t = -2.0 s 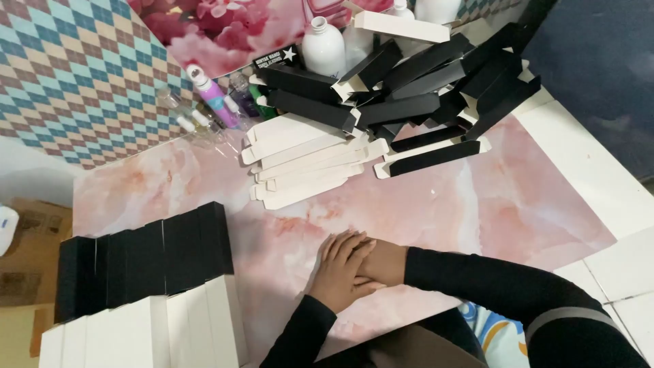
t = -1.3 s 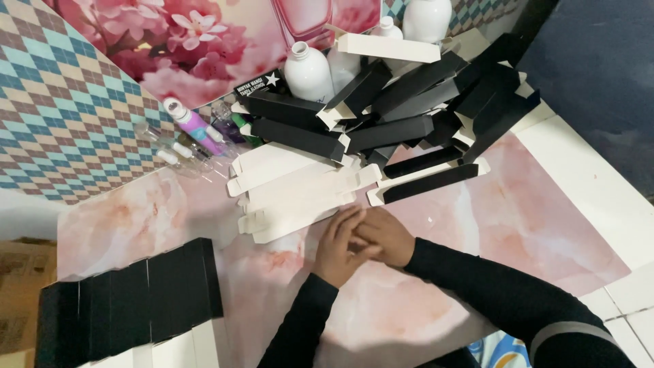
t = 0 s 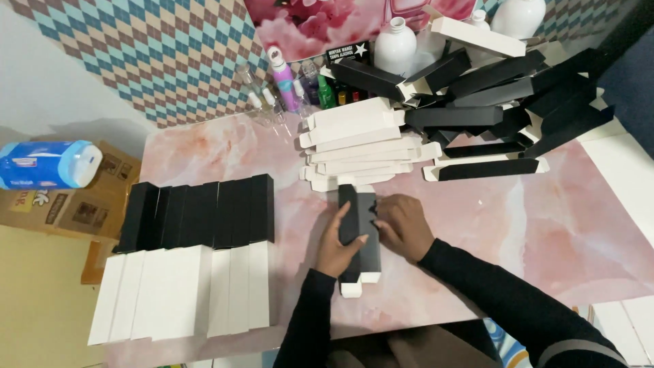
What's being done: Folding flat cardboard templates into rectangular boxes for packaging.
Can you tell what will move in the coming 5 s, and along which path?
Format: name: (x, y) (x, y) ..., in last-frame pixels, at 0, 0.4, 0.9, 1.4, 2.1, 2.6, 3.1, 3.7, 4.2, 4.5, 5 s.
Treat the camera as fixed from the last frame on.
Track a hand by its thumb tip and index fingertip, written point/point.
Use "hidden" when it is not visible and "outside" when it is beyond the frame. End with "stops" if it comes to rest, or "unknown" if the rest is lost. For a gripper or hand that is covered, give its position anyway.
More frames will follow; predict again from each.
black cardboard box with white interior: (359, 237) (373, 254) (367, 248) (367, 246) (369, 243) (368, 243) (369, 245) (368, 244) (358, 236) (367, 238) (370, 244)
left hand: (367, 237)/(348, 202) (373, 228)/(367, 213) (359, 213)/(346, 186) (360, 211)/(343, 184) (354, 203)/(347, 202) (353, 204)/(352, 194) (357, 206)/(353, 194) (358, 208)/(350, 190) (345, 198)/(332, 179) (353, 204)/(339, 182) (358, 205)/(357, 199)
right hand: (375, 225)/(377, 214) (373, 214)/(376, 207) (361, 195)/(360, 189) (361, 199)/(362, 196) (367, 195)/(366, 196) (365, 191)/(371, 197) (362, 199)/(360, 187) (364, 192)/(360, 186) (369, 191)/(376, 197) (369, 194)/(371, 186) (366, 195)/(365, 195)

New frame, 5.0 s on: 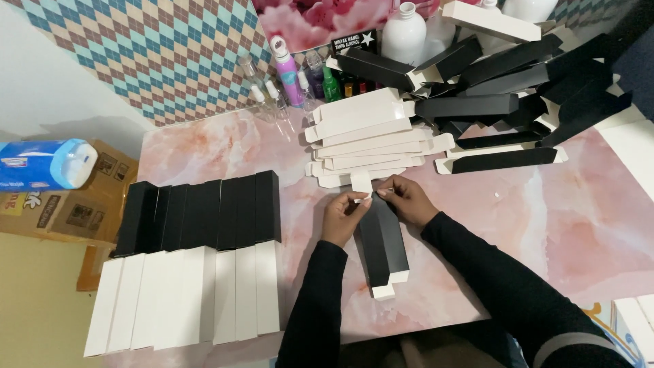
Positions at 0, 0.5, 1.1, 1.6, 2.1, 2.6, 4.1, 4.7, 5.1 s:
black cardboard box with white interior: (382, 240) (381, 243) (386, 235) (382, 238) (384, 243) (376, 233) (370, 233) (376, 236) (377, 238)
left hand: (369, 200)/(368, 193) (368, 203)/(359, 181) (376, 204)/(365, 187) (374, 204)/(370, 197) (377, 205)/(372, 202) (362, 196)/(359, 184) (363, 200)/(351, 180) (370, 208)/(367, 197) (373, 206)/(362, 184)

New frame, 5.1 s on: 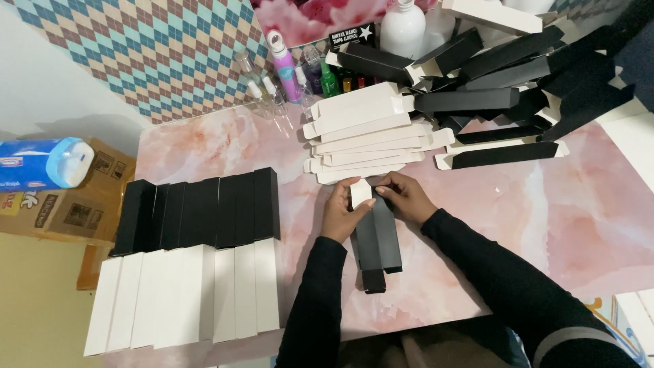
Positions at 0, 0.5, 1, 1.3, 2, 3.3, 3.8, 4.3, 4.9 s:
left hand: (372, 203)/(361, 181) (364, 198)/(358, 179) (365, 196)/(351, 171) (369, 198)/(358, 179) (367, 191)/(365, 204) (354, 185)/(358, 197) (351, 184)/(357, 185) (358, 190)/(357, 178) (364, 197)/(360, 184)
right hand: (374, 187)/(374, 186) (376, 191)/(378, 191) (367, 197)/(367, 182) (367, 199)/(365, 190) (373, 191)/(377, 197) (384, 174)/(378, 173) (382, 180)/(379, 182) (379, 183)/(381, 177) (375, 186)/(376, 184)

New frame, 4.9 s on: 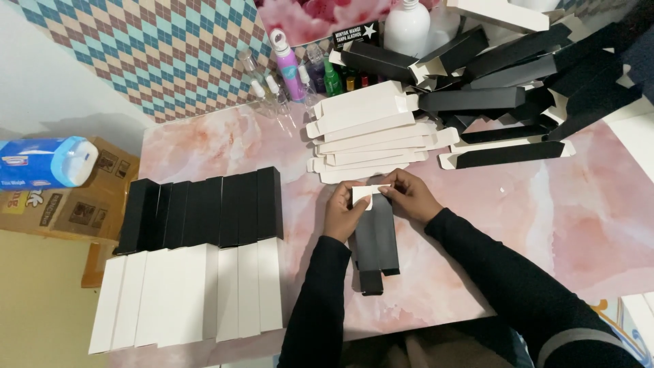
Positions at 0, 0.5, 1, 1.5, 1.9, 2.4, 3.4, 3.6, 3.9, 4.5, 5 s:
black cardboard box with white interior: (375, 236) (375, 240) (372, 230) (389, 174) (364, 196) (356, 186) (380, 199) (376, 187) (365, 191) (374, 205) (375, 210)
left hand: (368, 196)/(364, 184) (366, 198)/(364, 191) (351, 184)/(354, 178) (370, 198)/(341, 166) (377, 212)/(371, 193) (359, 194)/(325, 162) (390, 216)/(369, 184) (372, 199)/(350, 172) (373, 206)/(349, 178) (375, 223)/(359, 192) (375, 228)/(368, 202)
right hand: (379, 186)/(379, 183) (377, 190)/(377, 187) (378, 197)/(383, 196) (411, 171)/(416, 175) (374, 214)/(389, 193) (389, 184)/(387, 168) (384, 201)/(397, 186) (382, 198)/(396, 183) (380, 205)/(387, 194) (384, 216)/(383, 190) (390, 217)/(385, 200)

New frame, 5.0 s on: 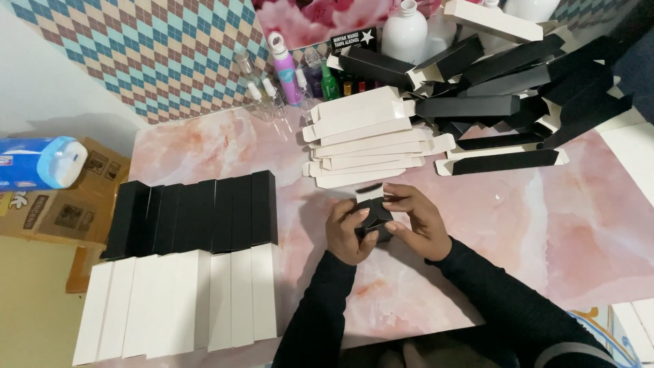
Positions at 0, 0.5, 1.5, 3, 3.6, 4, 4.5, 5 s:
black cardboard box with white interior: (373, 215) (373, 217) (358, 179) (372, 184) (391, 203) (380, 214) (388, 228) (387, 229)
left hand: (373, 233)/(367, 207) (376, 234)/(364, 213) (367, 212)/(366, 203) (382, 209)/(354, 174) (391, 220)/(370, 190) (386, 229)/(362, 191) (386, 237)/(374, 203) (388, 235)/(374, 207)
right hand: (388, 223)/(384, 205) (390, 225)/(386, 212) (393, 203)/(417, 191) (416, 161)/(421, 160) (398, 204)/(414, 176) (386, 222)/(385, 190) (394, 221)/(397, 210) (399, 214)/(397, 211)

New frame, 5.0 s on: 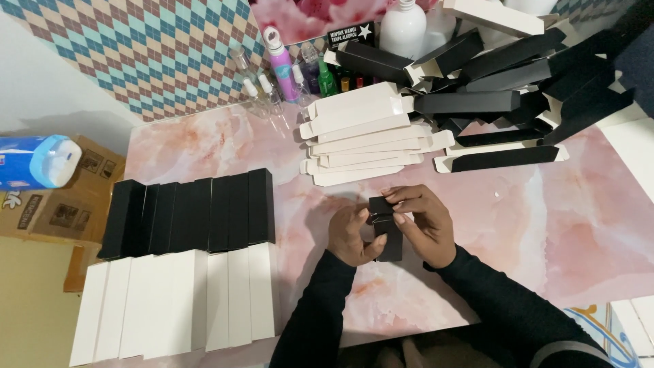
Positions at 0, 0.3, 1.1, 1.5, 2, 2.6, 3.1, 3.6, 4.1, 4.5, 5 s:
black cardboard box with white interior: (385, 228) (385, 229) (361, 169) (342, 200) (369, 200) (368, 211) stops
left hand: (386, 234)/(372, 205) (385, 238)/(372, 209) (348, 205)/(347, 193) (354, 206)/(313, 184) (375, 221)/(346, 187) (367, 233)/(362, 202) (365, 230)/(363, 214) (358, 228)/(357, 213) (363, 227)/(351, 208) (367, 227)/(359, 208) (367, 228)/(362, 215)
right hand: (398, 212)/(395, 209) (397, 217)/(394, 214) (399, 201)/(413, 204) (361, 233)/(375, 215) (378, 220)/(380, 181) (388, 222)/(372, 202) (384, 218)/(378, 219) (380, 218)/(372, 217) (382, 222)/(378, 211) (385, 213)/(378, 211) (383, 212)/(380, 211)

